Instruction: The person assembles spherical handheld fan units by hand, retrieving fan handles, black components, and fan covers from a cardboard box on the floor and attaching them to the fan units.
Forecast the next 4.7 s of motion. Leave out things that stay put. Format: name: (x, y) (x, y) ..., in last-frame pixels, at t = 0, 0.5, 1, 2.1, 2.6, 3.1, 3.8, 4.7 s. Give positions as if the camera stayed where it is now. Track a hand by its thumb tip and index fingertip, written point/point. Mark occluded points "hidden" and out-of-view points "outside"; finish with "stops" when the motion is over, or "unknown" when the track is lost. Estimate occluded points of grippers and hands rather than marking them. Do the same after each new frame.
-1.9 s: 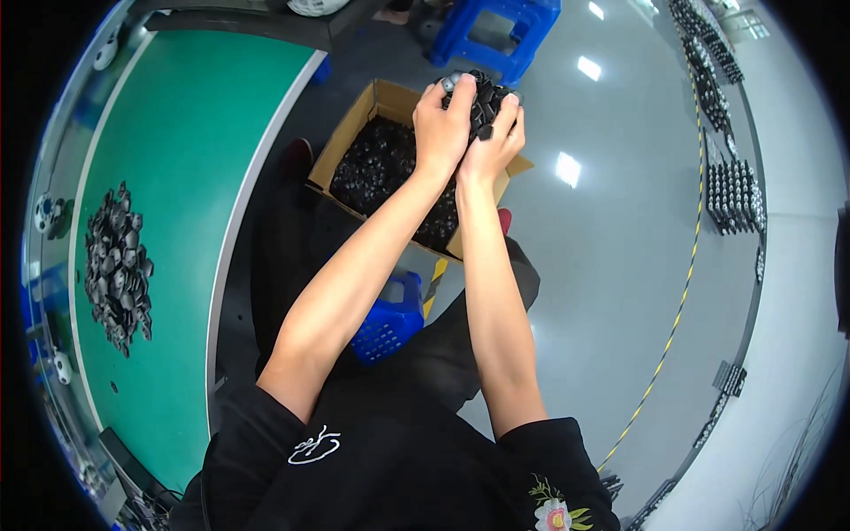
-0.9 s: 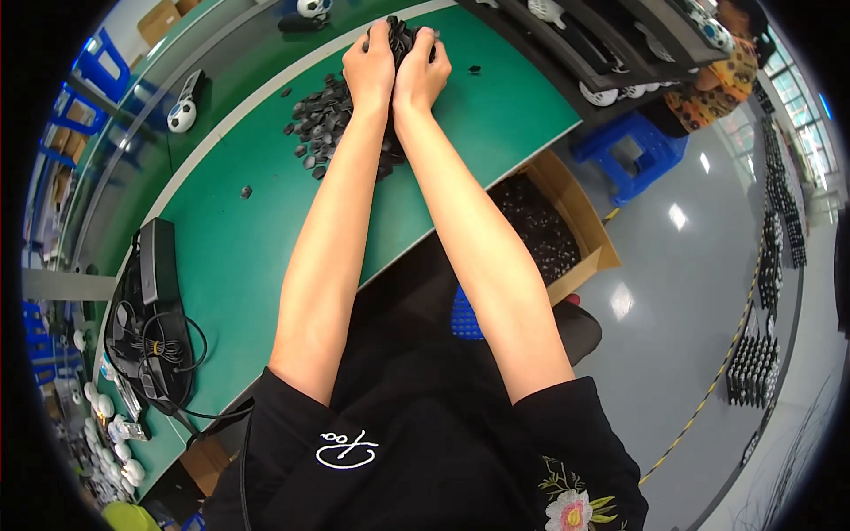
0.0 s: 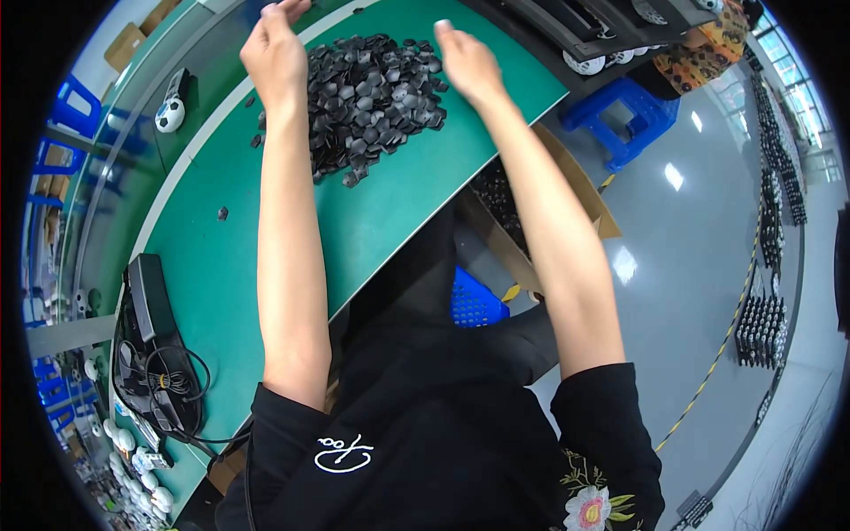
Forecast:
handful of black pentagon pieces: hidden hidden hidden (509, 211) (559, 197) (590, 189) (645, 145) (316, 53)
left hand: (289, 2)/(309, 6) (409, 8)/(440, 26) (495, 201)/(484, 212) (516, 195)/(511, 203) (562, 184)/(564, 185) unknown
right hand: (443, 26)/(440, 36) (617, 103)/(580, 86) (535, 238)/(530, 243) (525, 205)/(517, 208) (571, 189)/(569, 190) (601, 182)/(599, 182) (662, 142)/(656, 140) (322, 34)/(323, 42)

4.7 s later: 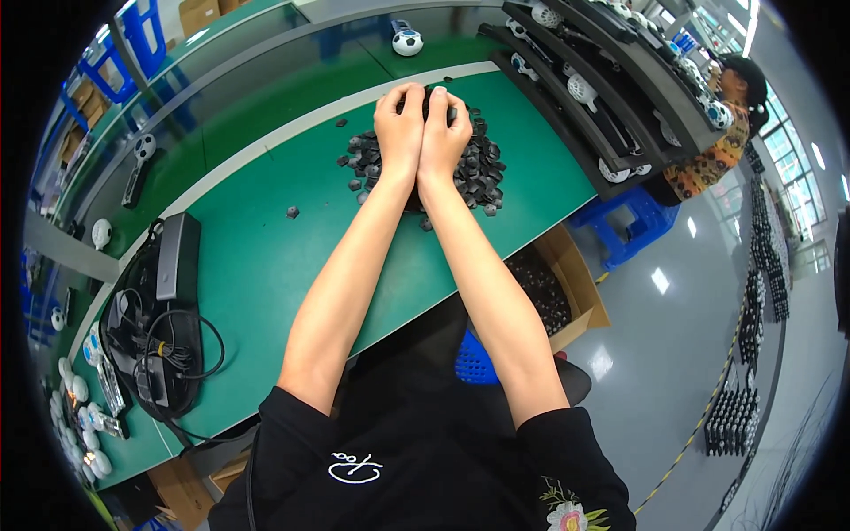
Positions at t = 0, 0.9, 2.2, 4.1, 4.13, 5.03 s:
handful of black pentagon pieces: (426, 106) (425, 130) hidden hidden hidden hidden
pile of black pentagon pieces: (445, 166) (445, 166) (445, 166) (368, 181) (367, 183) (391, 188)
left hand: (418, 91)/(422, 91) (372, 71)/(393, 80) (306, 65)/(324, 75) (245, 114)/(265, 120) (253, 111)/(273, 119) (323, 104)/(350, 119)
right hand: (438, 93)/(431, 99) (482, 90)/(453, 99) (566, 166)/(570, 183) (340, 97)/(321, 138) (336, 100)/(318, 141) (421, 75)/(376, 105)

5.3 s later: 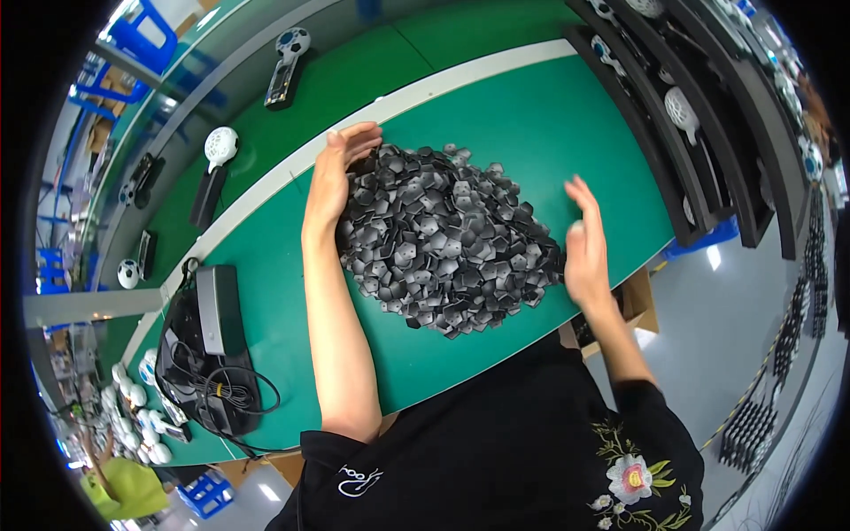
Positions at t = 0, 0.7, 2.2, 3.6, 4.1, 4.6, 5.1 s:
soccer ball fan with black handle: (290, 50) (290, 50) outside (272, 133) (283, 123) (300, 113) (302, 105)
black pentagon piece: hidden hidden hidden hidden (371, 106) (357, 92) (352, 98)
left hand: (336, 127)/(377, 130) (264, 137)/(317, 116) (235, 187)/(265, 191) (233, 129)/(256, 97) (259, 112)/(272, 89) (288, 101)/(291, 83) (299, 94)/(303, 74)
right hand: (562, 221)/(564, 186) (474, 203)/(488, 141) (401, 24)/(410, 8) (386, 172)/(381, 171) (373, 122)/(361, 122) (368, 102)/(356, 93) (372, 102)/(351, 76)

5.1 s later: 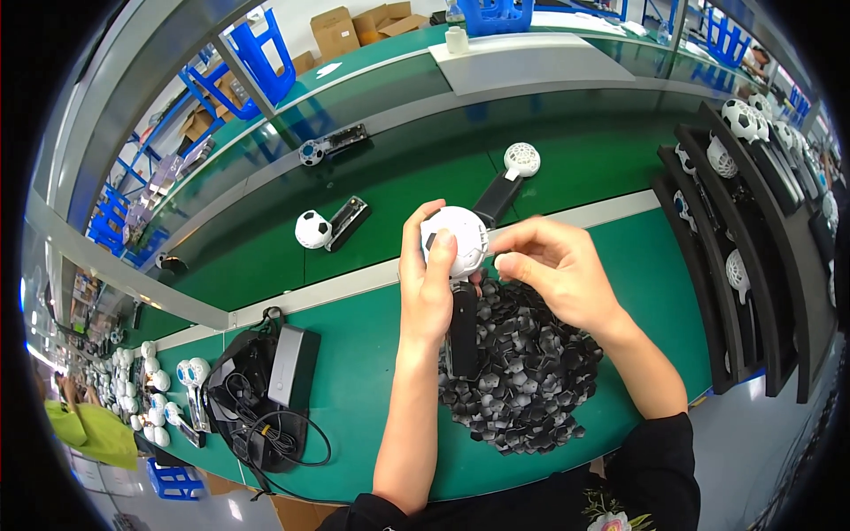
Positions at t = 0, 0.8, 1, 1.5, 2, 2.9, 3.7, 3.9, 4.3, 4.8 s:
soccer ball fan with black handle: (456, 255) (423, 249) (419, 250) (440, 286) (453, 287) (464, 291) (460, 287) (440, 281) (421, 281) (460, 308)
black pentagon piece: hidden hidden hidden (498, 241) (482, 272) (494, 293) (483, 289) hidden hidden hidden
left hand: (444, 232)/(442, 203) (468, 265)/(414, 204) (453, 257)/(403, 207) (428, 243)/(447, 231) (463, 247)/(477, 244) (477, 257)/(485, 249) (499, 296)/(484, 260) (469, 279)/(456, 242) (414, 273)/(409, 224) (466, 331)/(475, 257)
right hand: (505, 261)/(491, 232) (519, 258)/(519, 249) (528, 277)/(531, 274) (501, 258)/(497, 247) (490, 281)/(488, 277) (498, 288)/(487, 244) (488, 286)/(481, 270) (489, 273)/(487, 265) (484, 286)/(483, 279) (506, 277)/(494, 262)

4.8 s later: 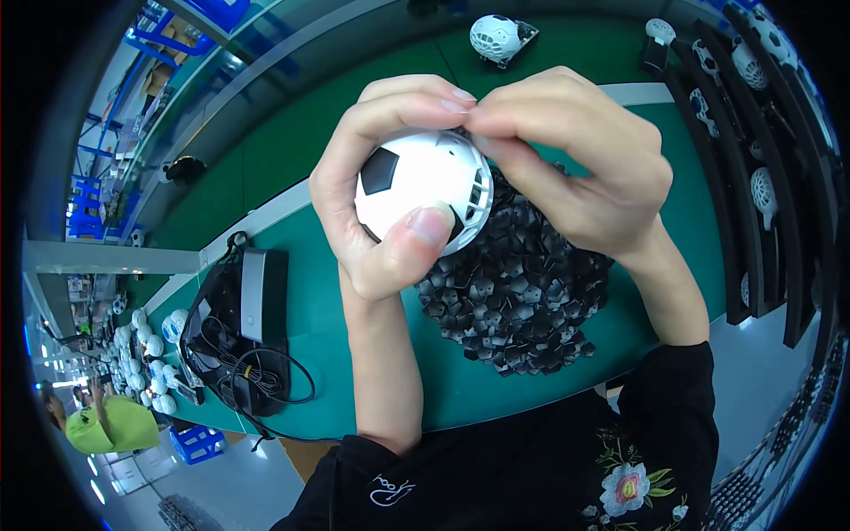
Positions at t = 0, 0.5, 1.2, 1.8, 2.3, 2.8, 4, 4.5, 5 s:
soccer ball fan with black handle: (422, 190) (380, 198) (334, 203) (299, 218) (323, 203) (331, 210) (394, 95) (492, 7) (492, 7)
soccer ball fan with black handle: (499, 38) (499, 38) (499, 38) (499, 38) (499, 38) (499, 38) (499, 38) (680, 32) (525, 19)
black pentagon piece: (464, 130) (422, 140) hidden hidden hidden hidden hidden hidden hidden
black pentagon piece: hidden hidden hidden hidden (452, 91) (421, 129) hidden hidden hidden
left hand: (434, 226)/(441, 113) (404, 219)/(410, 117) (305, 198)/(302, 113) (243, 203)/(223, 158) (254, 181)/(239, 142) (274, 235)/(302, 166) (348, 108)/(354, 77) (385, 107)/(391, 87) (433, 115)/(415, 82)
right hand: (492, 144)/(472, 119) (443, 219)/(432, 148) (480, 139)/(486, 130) (476, 153)/(482, 150) (461, 104)/(446, 90) (448, 162)/(430, 117) (459, 145)/(448, 108) (647, 40)/(652, 21) (585, 42)/outside

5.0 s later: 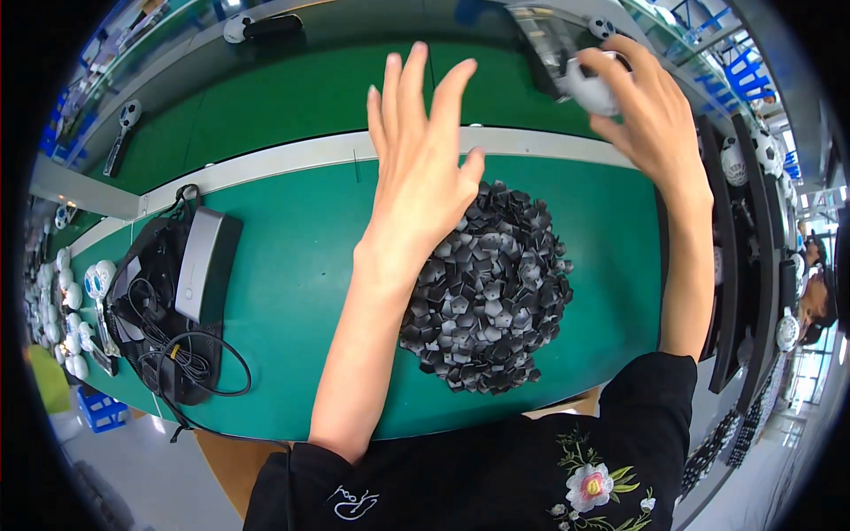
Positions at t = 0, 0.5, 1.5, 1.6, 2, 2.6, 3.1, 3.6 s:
soccer ball fan with black handle: (584, 74) (549, 174) (461, 175) (467, 188) (469, 219) (435, 153) (481, 185) (499, 195)
black pentagon piece: hidden hidden (512, 104) (503, 116) (465, 170) (377, 91) (375, 132) (419, 146)
left hand: (470, 126)/(469, 88) (498, 156)/(479, 86) (428, 81)/(475, 101) (443, 88)/(480, 112) (461, 124)/(484, 129) (365, 75)/(398, 57) (358, 95)/(447, 49) (403, 116)/(482, 81)
right hand: (615, 109)/(598, 56) (552, 227)/(552, 197) (507, 131)/(505, 108) (502, 154)/(503, 132) (484, 188)/(475, 171) (489, 178)/(489, 170) (514, 127)/(507, 106) (512, 141)/(502, 107)

